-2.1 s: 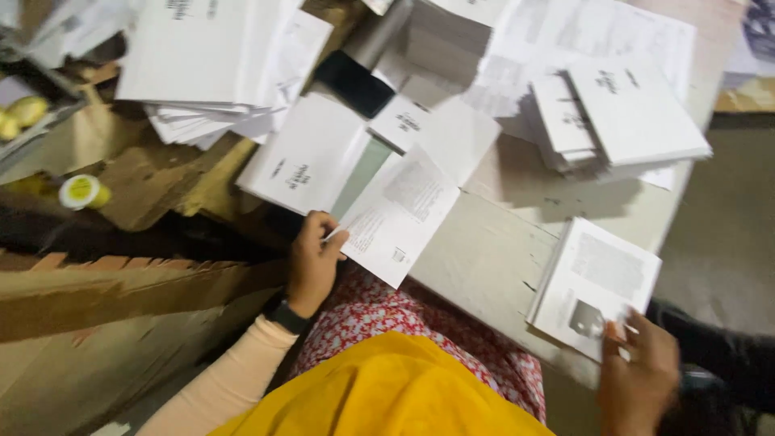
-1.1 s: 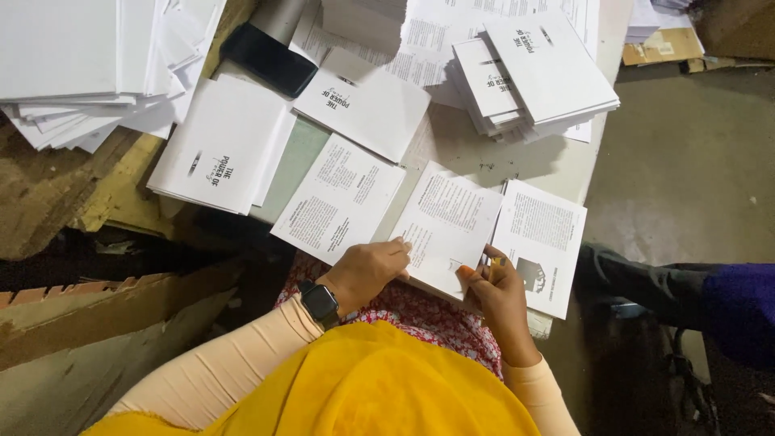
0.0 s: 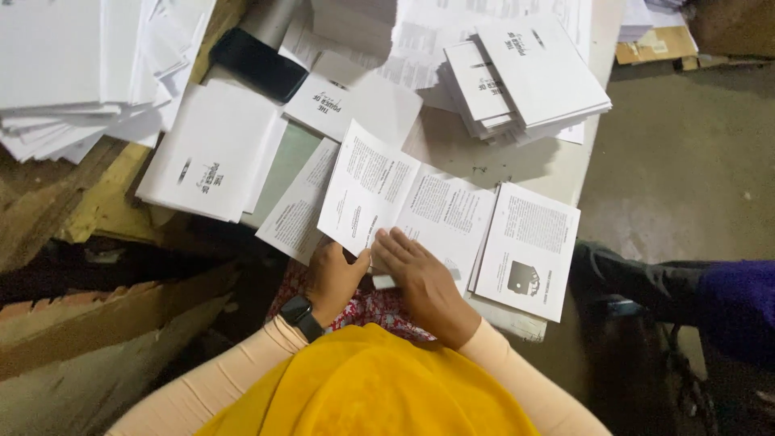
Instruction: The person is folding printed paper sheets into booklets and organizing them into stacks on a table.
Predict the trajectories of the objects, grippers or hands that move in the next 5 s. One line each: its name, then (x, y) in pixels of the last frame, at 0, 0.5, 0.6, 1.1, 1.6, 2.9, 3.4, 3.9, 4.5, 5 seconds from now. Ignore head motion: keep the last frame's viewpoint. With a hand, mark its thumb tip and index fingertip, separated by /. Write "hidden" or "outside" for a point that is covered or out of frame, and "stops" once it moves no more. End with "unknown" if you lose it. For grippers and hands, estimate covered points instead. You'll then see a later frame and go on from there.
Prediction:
folded printed sheet with small cartoon: (409, 208) (408, 204) (407, 203) (445, 232) (445, 229) (448, 226) (448, 225) (449, 225) (444, 228) (442, 225)
small flat paper-creasing tool: (385, 281) (396, 249) (384, 293) (512, 252) (488, 229) (492, 240) (489, 246) (489, 243) stops
left hand: (368, 244)/(355, 253) (373, 247)/(357, 255) (375, 249)/(360, 255) (388, 268)/(411, 244) (403, 279)/(414, 244) (393, 260)/(411, 234) (409, 269)/(420, 241) (403, 272)/(423, 258) (411, 285)/(426, 271) (402, 279)/(422, 262)
right hand: (403, 269)/(373, 244) (417, 234)/(392, 214) (402, 272)/(377, 253) (492, 239)/(475, 263) (455, 266)/(479, 238) (452, 264)/(475, 244) stops

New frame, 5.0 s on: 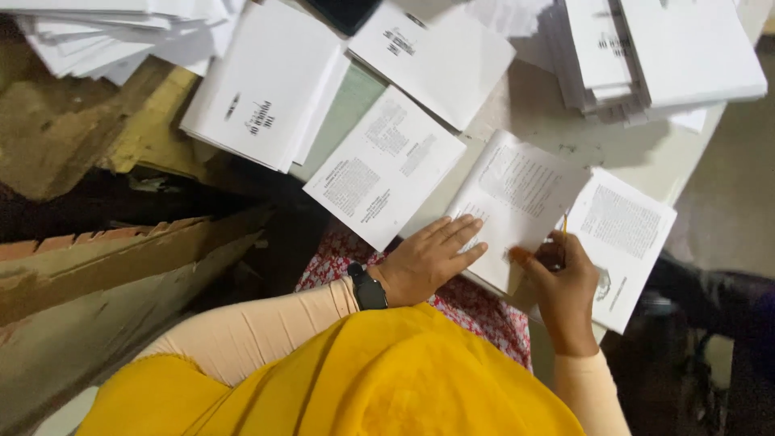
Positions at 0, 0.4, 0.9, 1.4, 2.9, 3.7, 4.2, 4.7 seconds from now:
folded printed sheet with small cartoon: (515, 208) (518, 206) (503, 201) (505, 189) (502, 215) (505, 205) (487, 212) (507, 208)
small flat paper-creasing tool: (564, 230) (565, 236) (501, 233) hidden (418, 260) (458, 203) (514, 124) (467, 200)
left hand: (457, 260)/(486, 247) (464, 263)/(484, 253) (473, 272)/(477, 263) (467, 265)/(449, 275) (464, 296)/(466, 285) (456, 269)/(454, 256) (459, 267)/(474, 251) (460, 186)/(464, 189)
right hand: (514, 252)/(544, 238) (516, 251)/(545, 236) (504, 236)/(497, 215) (467, 235)/(443, 207) (425, 280)/(399, 259) (464, 206)/(474, 207) (515, 129)/(530, 131) (470, 202)/(469, 204)

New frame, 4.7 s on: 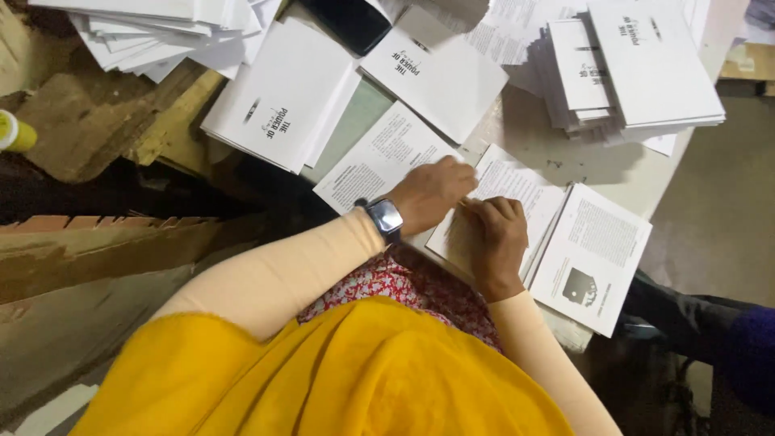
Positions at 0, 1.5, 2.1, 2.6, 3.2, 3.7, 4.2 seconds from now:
folded printed sheet with small cartoon: (503, 212) (490, 220) (516, 225) (508, 220) (575, 240) (483, 197) (486, 190)
small flat paper-creasing tool: (466, 203) (496, 143) (515, 245) (548, 278) (575, 292) (552, 241) (523, 244)
left hand: (459, 193)/(463, 195) (435, 254)/(435, 253) (453, 248)/(447, 200) (460, 243)/(455, 217) (511, 271)/(537, 254) (481, 250)/(492, 246) (485, 270)/(500, 256)
right hand: (469, 205)/(468, 207) (502, 149)/(505, 149) (518, 253)/(512, 257) (553, 290)/(534, 286) (589, 275)/(562, 250) (548, 255)/(547, 240) (526, 257)/(530, 250)

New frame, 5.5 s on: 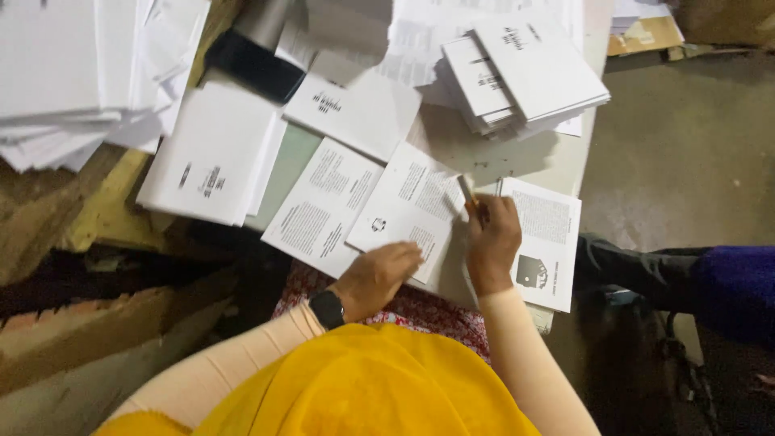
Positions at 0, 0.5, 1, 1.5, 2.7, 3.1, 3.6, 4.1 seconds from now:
folded printed sheet with small cartoon: (406, 212) (415, 207) (417, 209) (417, 211) (534, 245) stops
folded printed sheet with text blocks: (321, 206) (321, 206) (321, 206) (321, 206) (321, 206) (339, 210) (335, 207) (349, 209)
small flat paper-creasing tool: (466, 191) (432, 249) (425, 288) (467, 261) (612, 260) (598, 275) (564, 260) (491, 253)
left hand: (414, 270)/(421, 261) (410, 243)/(418, 230) (410, 244)/(418, 232) (407, 250)/(420, 232) (384, 251)/(402, 228) (314, 232)/(317, 206) (280, 233)/(265, 215) (286, 243)/(280, 227)
right hand: (467, 204)/(473, 203) (445, 259)/(440, 259) (432, 303)/(431, 298) (462, 272)/(460, 256) (568, 278)/(580, 262) (570, 280)/(588, 270) (551, 269)/(565, 251) (484, 267)/(496, 245)

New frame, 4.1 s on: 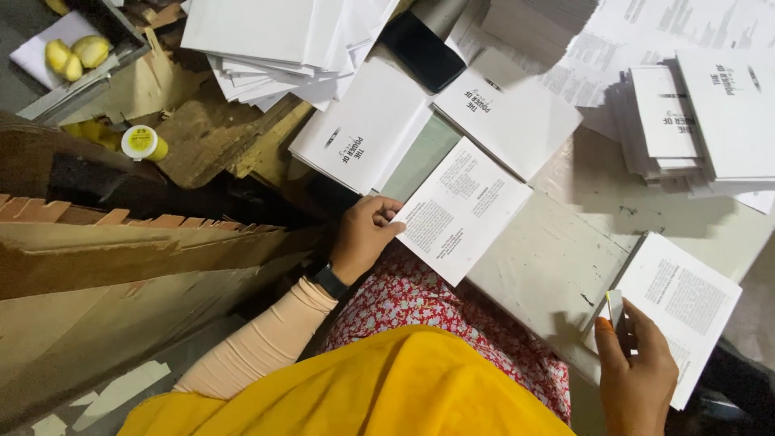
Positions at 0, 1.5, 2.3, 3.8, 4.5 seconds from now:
folded printed sheet with text blocks: (461, 211) (545, 258) (649, 312) hidden hidden
stack of folded booklet pages: (665, 319) (665, 319) (659, 323) (590, 274) (568, 270)
small flat paper-creasing tool: (615, 311) (596, 293) (748, 376) (665, 327) (625, 315)
left hand: (402, 226)/(400, 209) (551, 373)/(572, 314) (546, 367)/(566, 350) (537, 267)/(546, 247) (524, 265)/(520, 253)
right hand: (603, 323)/(623, 305) (561, 294)/(565, 273) (690, 362)/(705, 367) (607, 309)/(617, 313) (583, 296)/(599, 290)

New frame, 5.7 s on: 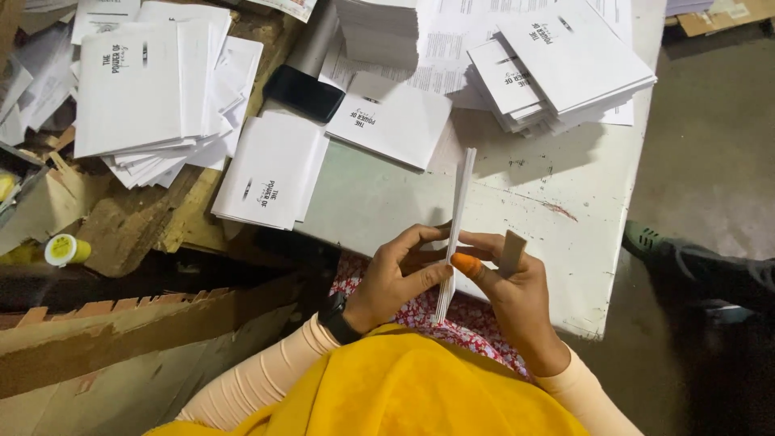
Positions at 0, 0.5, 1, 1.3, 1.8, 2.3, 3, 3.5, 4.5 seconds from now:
small flat paper-creasing tool: (512, 253) (519, 259) (514, 262) (505, 271) (518, 263) (523, 265) (493, 279) (509, 272) (512, 274)
left hand: (456, 271)/(451, 237) (457, 274)/(452, 240) (442, 259)/(445, 241) (431, 252)/(445, 241) (414, 249)/(432, 239) (413, 249)/(432, 240) (428, 261)/(441, 234) (413, 253)/(430, 231) (410, 255)/(422, 218)
right hand: (452, 259)/(456, 234) (459, 258)/(462, 237) (480, 255)/(471, 221) (439, 279)/(468, 229) (483, 257)/(504, 200) (485, 261)/(468, 233) (437, 280)/(453, 242) (480, 264)/(494, 212) (480, 267)/(498, 211)

